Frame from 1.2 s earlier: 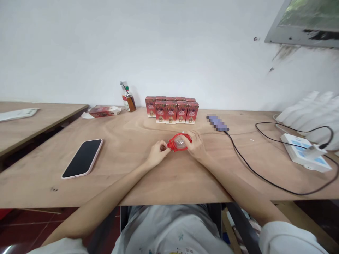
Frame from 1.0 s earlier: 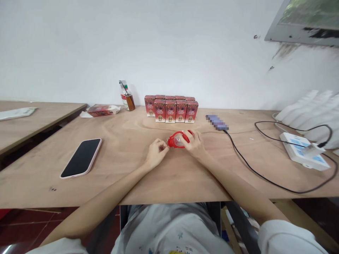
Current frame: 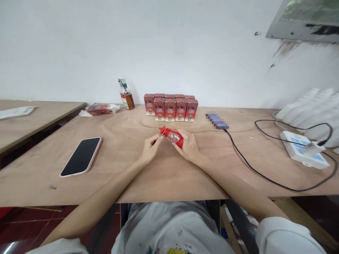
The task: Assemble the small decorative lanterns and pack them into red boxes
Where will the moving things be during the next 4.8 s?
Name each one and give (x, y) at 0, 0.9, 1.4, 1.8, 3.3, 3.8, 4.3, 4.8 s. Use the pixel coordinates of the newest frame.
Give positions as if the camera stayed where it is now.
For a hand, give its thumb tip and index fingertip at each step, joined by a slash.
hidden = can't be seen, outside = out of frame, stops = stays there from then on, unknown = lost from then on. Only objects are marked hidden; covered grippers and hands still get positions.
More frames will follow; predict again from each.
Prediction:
red mini lantern: (173, 137) (171, 151) (172, 151) (172, 152) (196, 120) (204, 120) (186, 128) (185, 129)
left hand: (162, 136)/(156, 146) (169, 144)/(162, 151) (169, 146)/(159, 151) (168, 148)/(156, 153) (177, 130)/(174, 132) (192, 133)/(188, 130) (180, 137)/(179, 135) (178, 134)/(177, 132)
right hand: (175, 143)/(177, 130) (180, 149)/(170, 144) (181, 150)/(172, 143) (179, 150)/(170, 144) (190, 121)/(195, 118) (201, 121)/(201, 121) (189, 126)/(186, 127) (187, 126)/(184, 128)

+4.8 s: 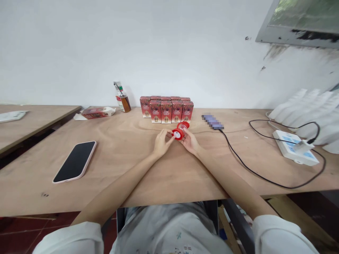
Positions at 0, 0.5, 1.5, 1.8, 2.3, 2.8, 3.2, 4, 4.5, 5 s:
right hand: (183, 128)/(180, 129) (184, 126)/(178, 128) (182, 128)/(178, 130) (180, 131)/(178, 131) (178, 133)/(180, 131) (177, 134)/(181, 130) (178, 133)/(179, 132) (178, 132)/(179, 131) (177, 133)/(180, 130) (182, 129)/(184, 129)

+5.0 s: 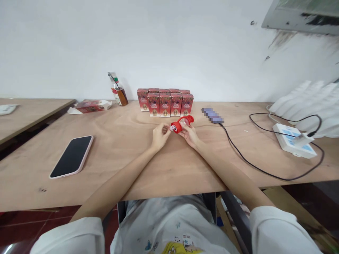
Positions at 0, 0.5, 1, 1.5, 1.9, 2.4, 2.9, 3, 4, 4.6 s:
red mini lantern: (182, 124) (187, 122) (176, 130) (166, 126) (169, 130) (170, 132) (169, 132) (169, 131) (170, 131) (167, 128)
left hand: (170, 130)/(170, 128) (173, 131)/(173, 131) (181, 137)/(182, 126) (173, 129)/(164, 122) (173, 131)/(169, 125) (174, 132)/(171, 127) (174, 132)/(171, 127) (173, 131)/(171, 126) (174, 132)/(170, 127) (170, 130)/(166, 125)
right hand: (181, 123)/(183, 123) (189, 118)/(187, 121) (180, 125)/(174, 131) (180, 129)/(178, 124) (175, 131)/(173, 131) (172, 134)/(173, 134) (173, 134)/(173, 134) (173, 134)/(172, 133) (174, 133)/(172, 132) (181, 129)/(182, 128)

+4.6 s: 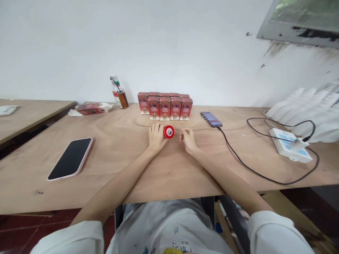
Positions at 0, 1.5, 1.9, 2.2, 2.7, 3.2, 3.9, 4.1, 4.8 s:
red mini lantern: (167, 131) (154, 125) (160, 118) (167, 120) stops
red printed lantern box: (154, 109) (154, 109) (154, 109) (154, 109) (154, 109) (152, 107) (150, 117) (149, 120) (143, 122)
left hand: (169, 133)/(165, 128) (162, 127)/(168, 124) (171, 126)/(177, 118) (172, 129)/(179, 124) (154, 129)/(157, 122) (151, 117)/(152, 102) (150, 122)/(148, 109) (148, 129)/(147, 115) (148, 131)/(144, 124)
right hand: (181, 132)/(181, 131) (175, 132)/(177, 135) (174, 131)/(174, 130) (176, 131)/(175, 131) (176, 131)/(176, 131) (176, 129)/(176, 130) (189, 129)/(191, 137) (186, 132)/(186, 139) (181, 133)/(178, 128)

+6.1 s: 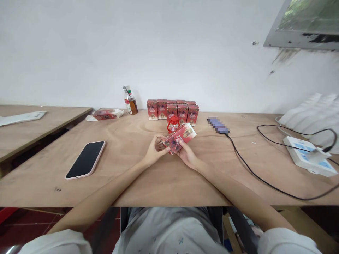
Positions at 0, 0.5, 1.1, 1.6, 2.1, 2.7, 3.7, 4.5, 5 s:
red printed lantern box: (179, 138) (183, 135) (187, 135) (184, 135) (183, 136) (183, 137) (195, 131) (198, 130) (192, 131)
red mini lantern: hidden hidden hidden hidden hidden (168, 143) (171, 135) (157, 137) (155, 139)
left hand: (171, 148)/(165, 140) (168, 155)/(170, 140) (158, 145)/(167, 143) (167, 149)/(169, 150) (168, 145)/(165, 148) (165, 143)/(165, 145) (159, 136)/(160, 136) (150, 130)/(150, 132) (151, 132)/(154, 130)
right hand: (179, 140)/(174, 140) (187, 135)/(176, 137) (188, 134)/(179, 135) (183, 137)/(178, 137) (180, 140)/(177, 141) (178, 143)/(175, 141) (193, 132)/(188, 133) (196, 130)/(191, 130) (184, 137)/(187, 132)

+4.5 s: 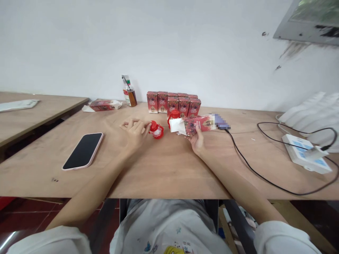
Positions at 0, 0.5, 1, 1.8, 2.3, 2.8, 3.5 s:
red printed lantern box: (199, 125) (193, 125) (179, 134) (187, 127) stops
left hand: (149, 123)/(149, 125) (151, 125)/(153, 123) (158, 133)/(158, 128) (179, 142)/(172, 136) (173, 142)/(169, 135) (173, 141)/(175, 138) (175, 144)/(176, 142)
right hand: (197, 125)/(191, 125) (184, 132)/(187, 127) (177, 141)/(187, 127) (190, 137)/(192, 122) stops

